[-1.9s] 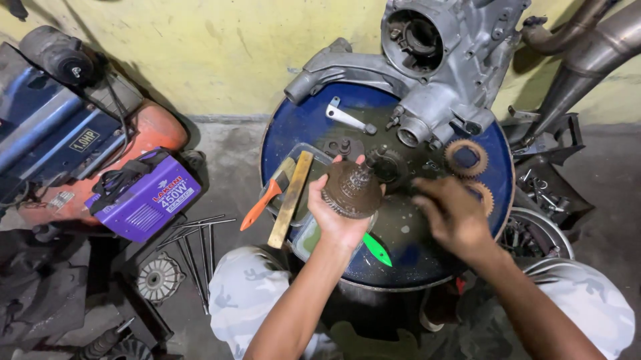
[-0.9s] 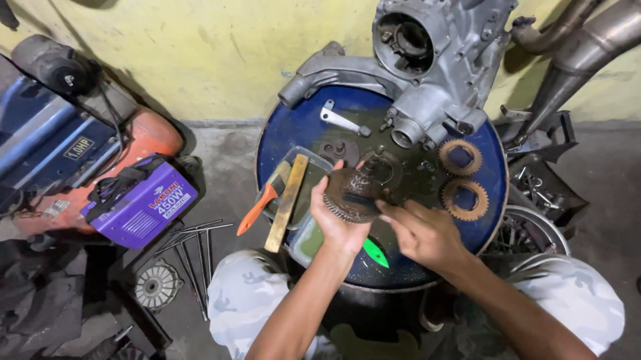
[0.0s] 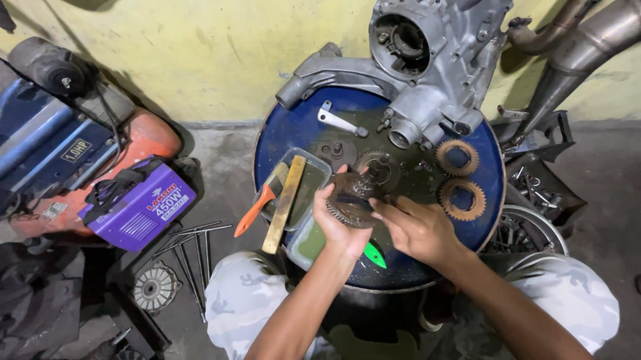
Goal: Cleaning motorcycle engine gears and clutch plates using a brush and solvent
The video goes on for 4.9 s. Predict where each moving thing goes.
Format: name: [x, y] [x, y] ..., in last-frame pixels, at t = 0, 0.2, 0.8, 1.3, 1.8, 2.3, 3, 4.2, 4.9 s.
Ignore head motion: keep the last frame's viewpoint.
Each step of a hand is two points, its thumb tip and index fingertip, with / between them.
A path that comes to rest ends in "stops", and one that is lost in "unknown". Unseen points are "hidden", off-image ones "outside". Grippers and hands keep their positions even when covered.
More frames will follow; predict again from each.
metal gear cluster shaft: [356, 195] [351, 190] [353, 188] [346, 190] [355, 191] [363, 187] [366, 184] [381, 204] [382, 206]
small black wire brush: [361, 201] [382, 201] [380, 201] [386, 192] [377, 206] [392, 210] [378, 218] [412, 177] [408, 181]
left hand: [329, 187]/[342, 167] [322, 182]/[337, 160] [320, 181]/[332, 159] [313, 183]/[332, 159] [326, 180]/[346, 157] [339, 174]/[359, 161] [335, 174]/[347, 154] [355, 179]/[367, 182] [364, 178]/[372, 186]
right hand: [386, 209]/[372, 211] [407, 211]/[397, 213] [400, 213]/[390, 213] [403, 203]/[397, 198] [398, 212]/[387, 207] [405, 217]/[408, 221] [397, 222]/[410, 230] [426, 184]/[435, 193] [394, 193]/[401, 186]

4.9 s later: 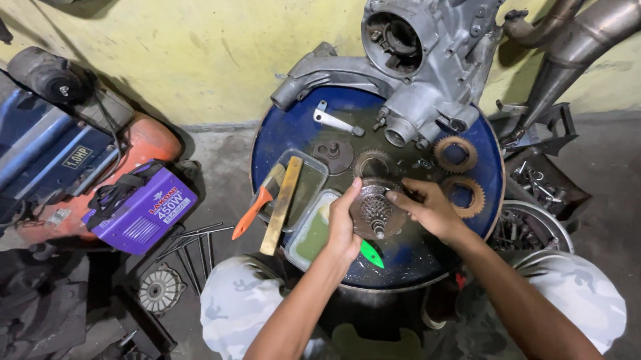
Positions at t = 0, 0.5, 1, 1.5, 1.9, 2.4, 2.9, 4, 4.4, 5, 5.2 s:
metal gear cluster shaft: [377, 209] [379, 213] [389, 204] [393, 197] [400, 196] [411, 198] [410, 213] [396, 198] [365, 188] [331, 181] [321, 180]
small black wire brush: [403, 183] [403, 184] [397, 175] [400, 181] [413, 185] [420, 178] [408, 195] [431, 164] [392, 200] [373, 208] [382, 211]
left hand: [357, 181]/[366, 189] [343, 176]/[366, 183] [377, 176]/[396, 194] [416, 212]/[404, 219] [377, 176]/[388, 163] [395, 192]/[405, 176] [391, 204]/[402, 200] [376, 183]/[399, 186] [343, 179]/[353, 160] [307, 178]/[314, 157] [288, 180]/[302, 156]
right hand: [388, 196]/[396, 189] [387, 203]/[401, 184] [402, 190]/[406, 182] [415, 193]/[415, 182] [418, 185]/[413, 175] [413, 187]/[426, 186] [404, 201]/[403, 186] [423, 180]/[421, 179] [404, 209]/[399, 220] [392, 221]/[389, 234] [393, 220]/[397, 233]

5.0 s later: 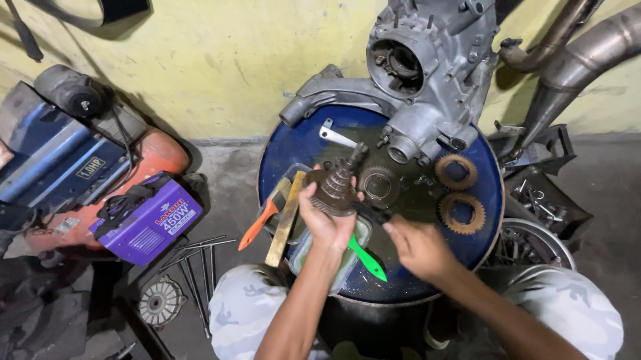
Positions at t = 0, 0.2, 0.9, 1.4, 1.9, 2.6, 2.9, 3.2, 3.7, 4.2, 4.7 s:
metal gear cluster shaft: [334, 187] [325, 186] [331, 183] [350, 189] [343, 187] [347, 193] [352, 196] [350, 196] [350, 197] [344, 195] [355, 202]
small black wire brush: [375, 213] [383, 216] [390, 211] [365, 204] [363, 206] [355, 207] [347, 205] [367, 215] [361, 216] [356, 214] [361, 214]
left hand: [311, 183]/[318, 164] [293, 185]/[306, 162] [301, 177]/[315, 168] [324, 181]/[332, 176] [316, 181]/[324, 172] [317, 180]/[332, 175] [322, 183]/[338, 179] [318, 184]/[340, 175] [318, 186]/[338, 173] [309, 187]/[329, 174] [321, 190]/[339, 177]
right hand: [392, 226]/[390, 239] [394, 225]/[397, 238] [403, 218]/[416, 225] [382, 210]/[397, 224] [386, 216]/[400, 234] [371, 214]/[378, 224] [366, 212]/[375, 222] [387, 220]/[393, 234] [382, 223]/[387, 234] [376, 220]/[387, 234] [382, 215]/[394, 230]

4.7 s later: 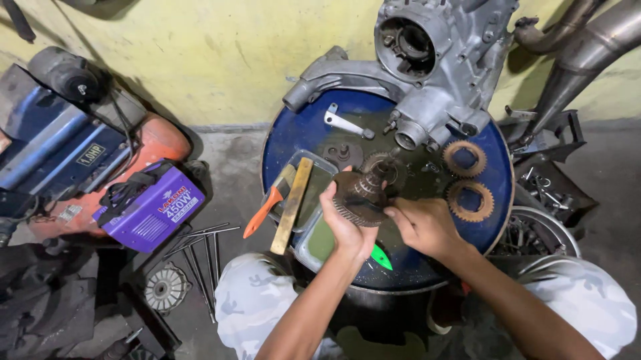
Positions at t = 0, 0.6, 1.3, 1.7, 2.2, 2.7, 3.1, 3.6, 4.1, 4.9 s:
metal gear cluster shaft: [364, 193] [360, 191] [354, 187] [351, 187] [354, 190] [355, 189] [353, 189] [354, 188] [356, 191] [365, 196]
small black wire brush: [370, 206] [385, 205] [376, 210] [371, 204] [361, 195] [359, 198] [365, 195] [377, 194] [388, 181] [387, 179]
left hand: [328, 180]/[347, 167] [328, 180]/[343, 161] [336, 182]/[326, 164] [336, 181]/[323, 164] [332, 180]/[326, 169] [324, 178]/[327, 171] [323, 176]/[330, 167] [332, 175]/[331, 166] [329, 177]/[336, 172] [339, 174]/[354, 181]
right hand: [392, 207]/[404, 222] [405, 212]/[412, 231] [389, 227]/[398, 230] [383, 223]/[392, 224] [377, 213]/[384, 219] [377, 213]/[383, 221] [382, 212]/[386, 217] [390, 208]/[390, 216] [404, 190]/[404, 206] [408, 196]/[410, 207]

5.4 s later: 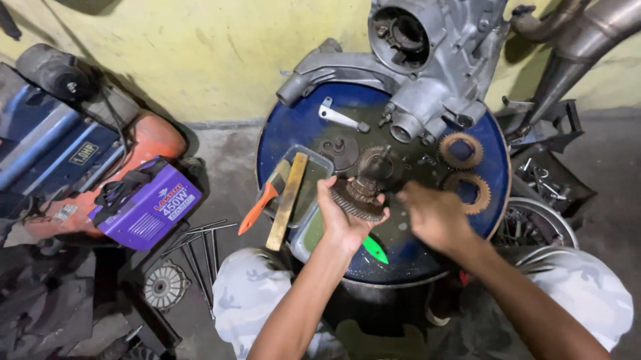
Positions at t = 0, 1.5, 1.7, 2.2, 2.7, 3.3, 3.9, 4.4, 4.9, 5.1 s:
metal gear cluster shaft: [362, 192] [366, 193] [361, 191] [349, 187] [352, 189] [373, 189] [373, 191] [373, 187] [377, 187] [379, 189]
small black wire brush: [386, 184] [367, 203] [379, 198] [371, 204] [376, 206] [411, 183] [419, 180] [423, 175] [425, 178] [426, 170]
left hand: [336, 170]/[353, 177] [339, 174]/[350, 174] [331, 177]/[343, 171] [320, 176]/[330, 164] [323, 181]/[337, 157] [354, 192]/[362, 153] [353, 185]/[367, 156] [355, 177]/[366, 171] [360, 183]/[372, 180] [361, 177]/[372, 176]
right hand: [406, 200]/[409, 205] [385, 213]/[390, 230] [399, 205]/[407, 225] [389, 213]/[402, 231] [394, 216]/[409, 230] [424, 173]/[438, 194] [438, 167]/[450, 183] [438, 166]/[444, 183] [441, 179]/[432, 176] [445, 160]/[447, 175]

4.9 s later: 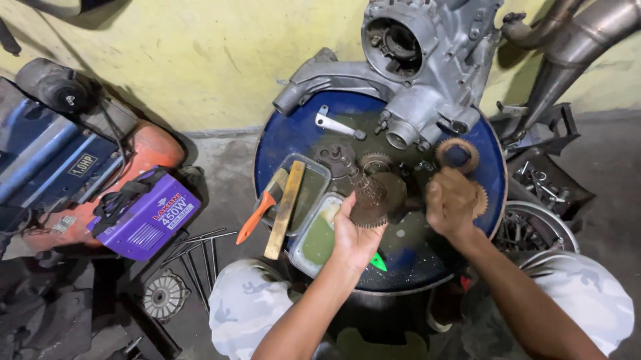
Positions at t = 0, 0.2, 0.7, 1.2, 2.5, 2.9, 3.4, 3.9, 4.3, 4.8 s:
metal gear cluster shaft: [373, 195] [375, 197] [383, 198] [401, 202] [406, 218] [405, 216] [412, 226] [411, 221] [416, 223] [409, 217]
small black wire brush: [419, 185] [420, 178] [431, 169] [421, 171] [401, 188] [418, 174] [398, 201] [415, 186] [397, 201] [418, 184]
left hand: [355, 192]/[367, 188] [356, 186]/[367, 184] [367, 184]/[372, 184] [406, 220]/[393, 191] [409, 235]/[402, 204] [407, 237]/[400, 204] [410, 245]/[407, 212] [413, 240]/[410, 207] [414, 241]/[411, 210] [411, 236]/[406, 202]
right hand: [434, 186]/[425, 183] [437, 167]/[441, 182] [445, 152]/[448, 172] [434, 155]/[440, 164] [412, 175]/[422, 181] [428, 159]/[446, 173] [409, 180]/[427, 190] [428, 160]/[446, 177] [409, 176]/[426, 191] [429, 161]/[443, 177]

